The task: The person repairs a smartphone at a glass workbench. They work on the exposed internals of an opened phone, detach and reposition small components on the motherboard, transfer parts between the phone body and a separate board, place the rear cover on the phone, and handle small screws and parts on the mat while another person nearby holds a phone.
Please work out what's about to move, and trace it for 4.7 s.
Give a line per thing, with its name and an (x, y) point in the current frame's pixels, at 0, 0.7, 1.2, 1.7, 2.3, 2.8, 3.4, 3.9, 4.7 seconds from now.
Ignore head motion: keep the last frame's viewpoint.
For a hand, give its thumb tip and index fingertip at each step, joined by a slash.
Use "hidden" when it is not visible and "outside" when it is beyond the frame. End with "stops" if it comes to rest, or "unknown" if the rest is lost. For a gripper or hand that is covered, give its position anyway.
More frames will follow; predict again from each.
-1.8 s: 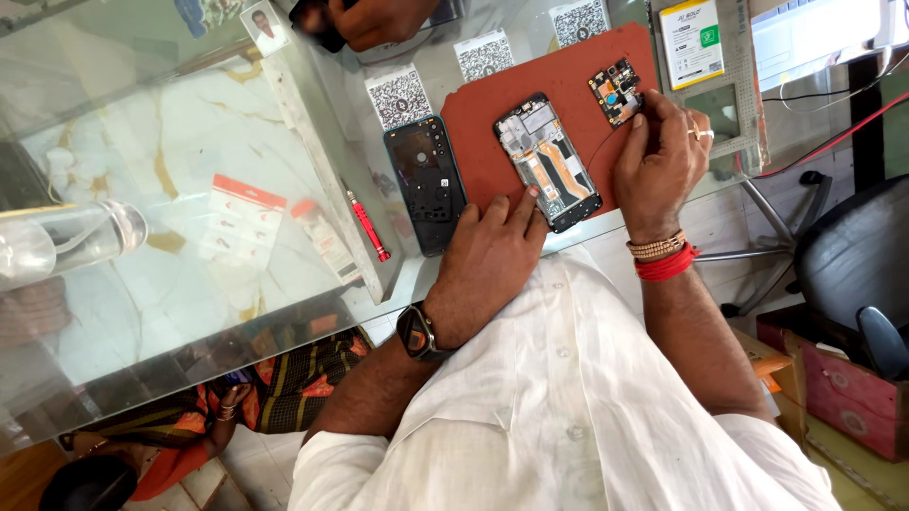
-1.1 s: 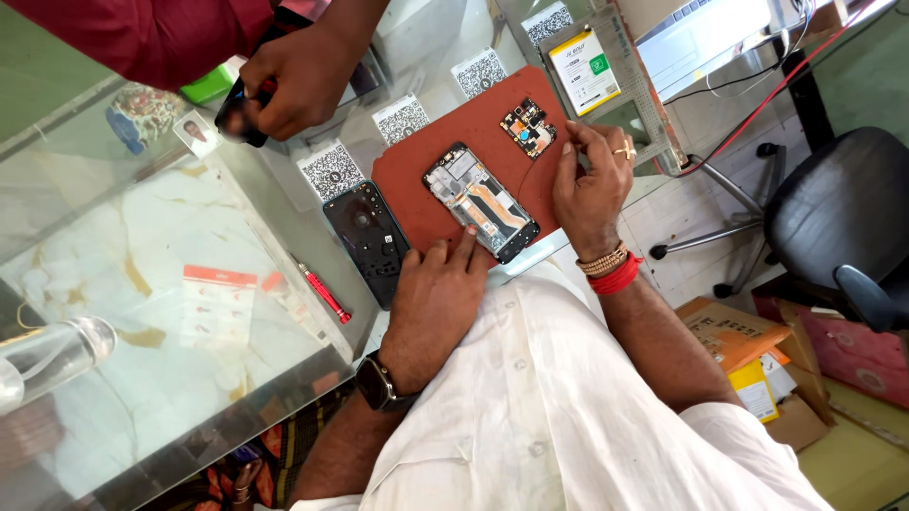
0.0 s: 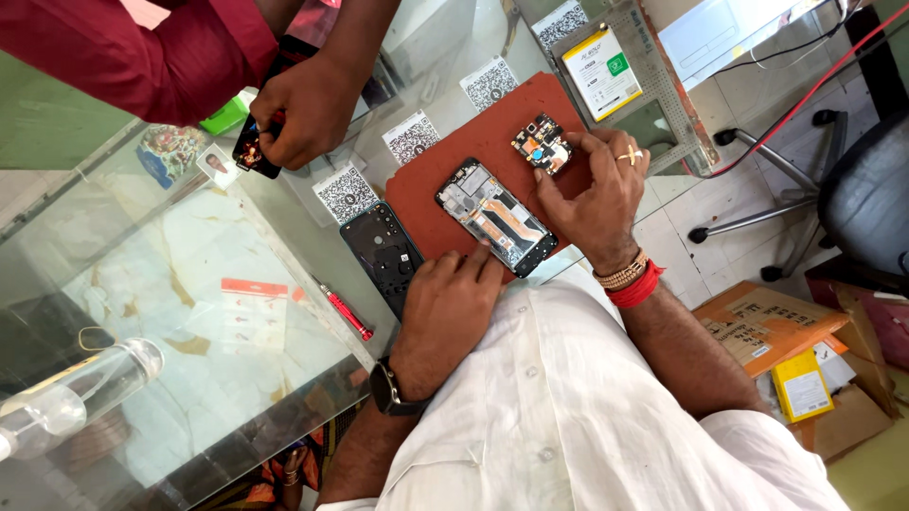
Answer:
small phone motherboard: (543, 145) (536, 164) (535, 181) (516, 202) (516, 204) (520, 205) (523, 204) (528, 207) (521, 217)
left hand: (501, 285)/(492, 265) (524, 175)/(528, 154) (509, 203)/(507, 163) (496, 222)/(500, 191) (496, 216)/(497, 190) (497, 223)/(498, 189) (502, 225)/(503, 191) (508, 232)/(511, 196) (499, 219)/(502, 192)
right hand: (544, 176)/(570, 143) (553, 189)/(572, 143) (559, 181)/(566, 188) (533, 208)/(536, 212) (538, 209)/(538, 215) (535, 213)/(541, 219) (535, 214)/(545, 218) (534, 214)/(543, 220) (526, 252)/(522, 209)

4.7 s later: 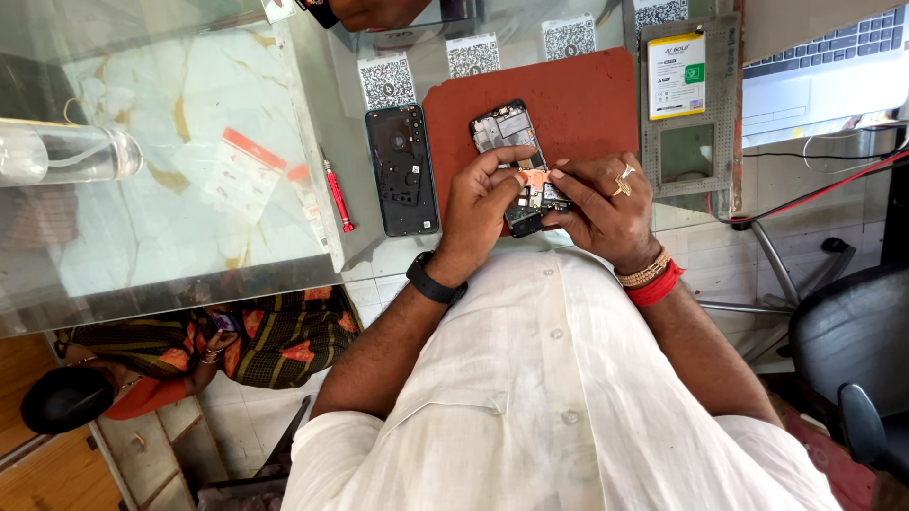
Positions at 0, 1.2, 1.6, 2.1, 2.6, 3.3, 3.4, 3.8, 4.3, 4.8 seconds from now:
small phone motherboard: (538, 192) (540, 194) (542, 196) (538, 201) (529, 200) (521, 184) (519, 184) (520, 183) (522, 182) (518, 167)
left hand: (519, 178)/(534, 151) (520, 175)/(538, 152) (523, 175)/(538, 153) (516, 174)/(529, 173) (518, 174)/(530, 168) (529, 178)/(525, 164) (526, 177)/(522, 163) (527, 181)/(522, 166) (511, 175)/(507, 154) (502, 163)/(501, 145)
right hand: (536, 221)/(552, 173) (551, 214)/(561, 174) (552, 215)/(564, 176) (537, 229)/(543, 189) (537, 223)/(541, 190) (522, 210)/(523, 167) (519, 206)/(518, 167) (524, 204)/(526, 171) (631, 123)/(645, 104) (559, 163)/(550, 155)

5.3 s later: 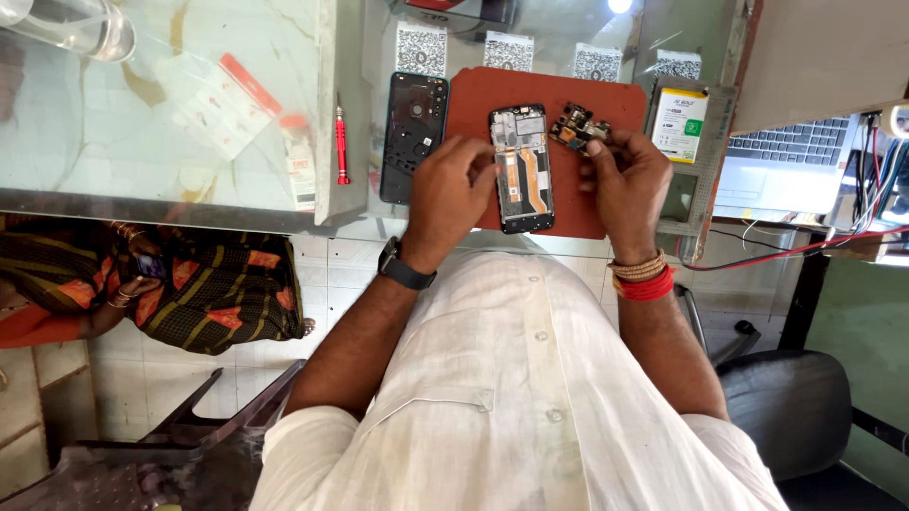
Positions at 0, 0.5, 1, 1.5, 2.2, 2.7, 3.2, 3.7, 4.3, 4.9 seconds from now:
opened phone body with orange flex cables: (521, 168) (526, 169) (526, 169) (526, 169) (536, 156) (540, 155) stops
left hand: (496, 168)/(489, 155) (506, 172)/(498, 165) (510, 176)/(502, 162) (503, 180)/(504, 158) (498, 164)/(520, 132) (511, 168)/(526, 126) (524, 189)/(527, 128) (526, 189)/(535, 122) (525, 194)/(529, 123) (529, 170)/(545, 125)
right hand: (592, 145)/(600, 136) (548, 165)/(546, 154) (526, 158)/(522, 152) (522, 157)/(525, 148) (518, 169)/(526, 168) (527, 169)/(537, 171) (543, 174)/(550, 178) (568, 162)/(566, 169) (527, 200)/(546, 192) (550, 157)/(559, 162)

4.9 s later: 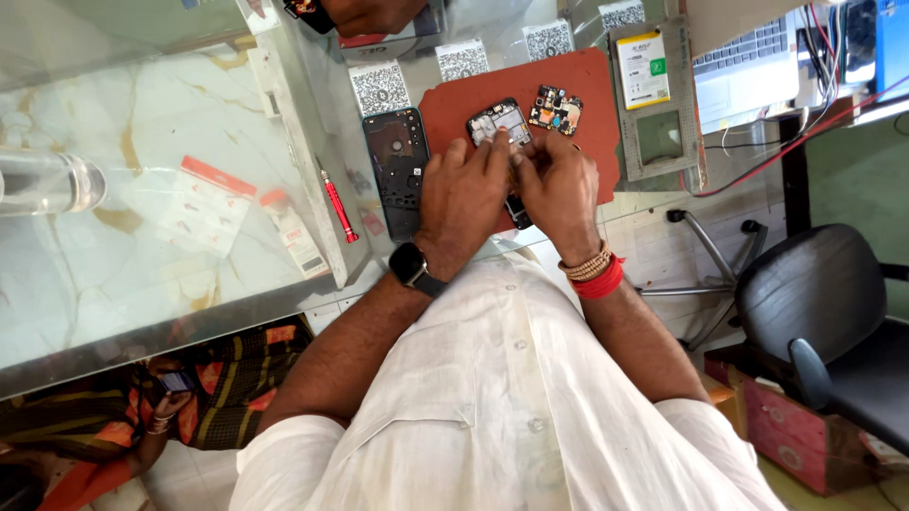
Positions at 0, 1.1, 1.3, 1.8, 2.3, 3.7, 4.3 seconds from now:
left hand: (502, 174)/(503, 129) (495, 166)/(489, 144) (494, 164)/(489, 148) (497, 161)/(491, 146) (501, 167)/(490, 151) (512, 188)/(512, 135) (502, 171)/(521, 140)
right hand: (517, 155)/(527, 157) (520, 166)/(529, 175) (523, 171)/(530, 181) (533, 175)/(540, 187) (539, 178)/(548, 191) (526, 157)/(527, 150) (532, 164)/(529, 159)

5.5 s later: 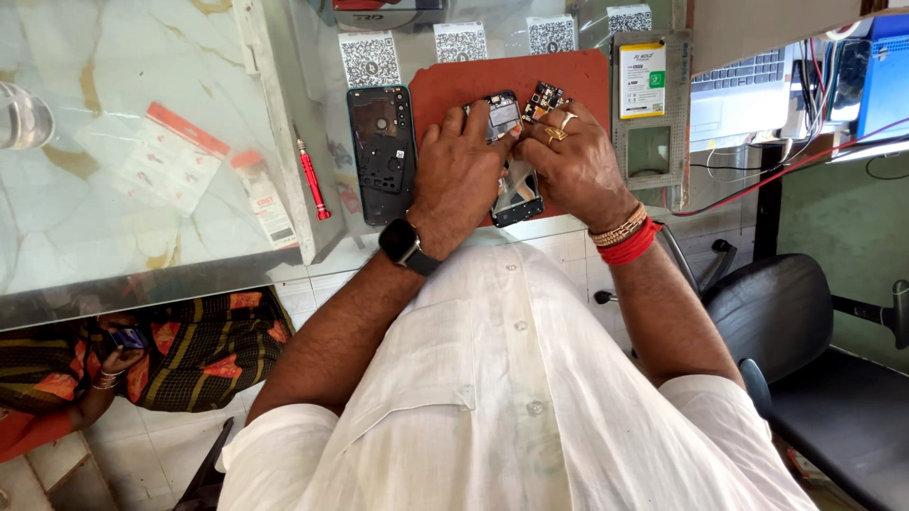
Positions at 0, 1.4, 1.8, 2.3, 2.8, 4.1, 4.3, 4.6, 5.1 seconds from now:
clear plastic film: (514, 179) (510, 191) (509, 197) (514, 202) (512, 202) (514, 216) (511, 219) (516, 227) (521, 234)
left hand: (501, 169)/(516, 131) (489, 158)/(511, 132) (495, 161)/(515, 132) (493, 167)/(515, 131) (491, 171)/(512, 132) (485, 176)/(507, 137) stops
right hand: (532, 155)/(524, 152) (530, 191)/(516, 183) (528, 206)/(517, 196) (543, 209)/(527, 202) (537, 216)/(522, 207) (542, 223)/(527, 216) (541, 231)/(527, 222) (544, 242)/(529, 229) (545, 245)/(536, 244)

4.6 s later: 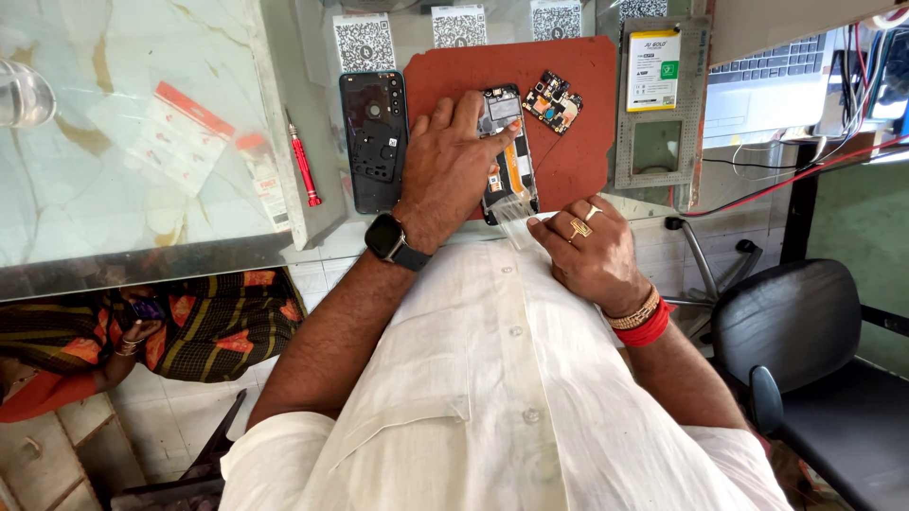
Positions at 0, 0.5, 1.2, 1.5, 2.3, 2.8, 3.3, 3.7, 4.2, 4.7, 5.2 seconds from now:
clear plastic film: (516, 220) (519, 228) (628, 212) (630, 212) (639, 211) (661, 213) stops
left hand: (494, 168)/(517, 128) (495, 169)/(516, 130) (491, 158)/(524, 123) (491, 179)/(511, 117) (470, 167)/(476, 115) (469, 169)/(480, 86) (465, 159)/(481, 84) (468, 163)/(485, 90) (499, 213)/(504, 202) stops
right hand: (548, 236)/(533, 222) (548, 239)/(538, 238) (633, 226)/(654, 223) (645, 224)/(669, 220) (625, 179)/(627, 177) (505, 138)/(493, 128) (503, 144)/(505, 141) (527, 188)/(526, 189) (529, 222)/(529, 217) (580, 131)/(597, 100) (544, 127)/(572, 102)

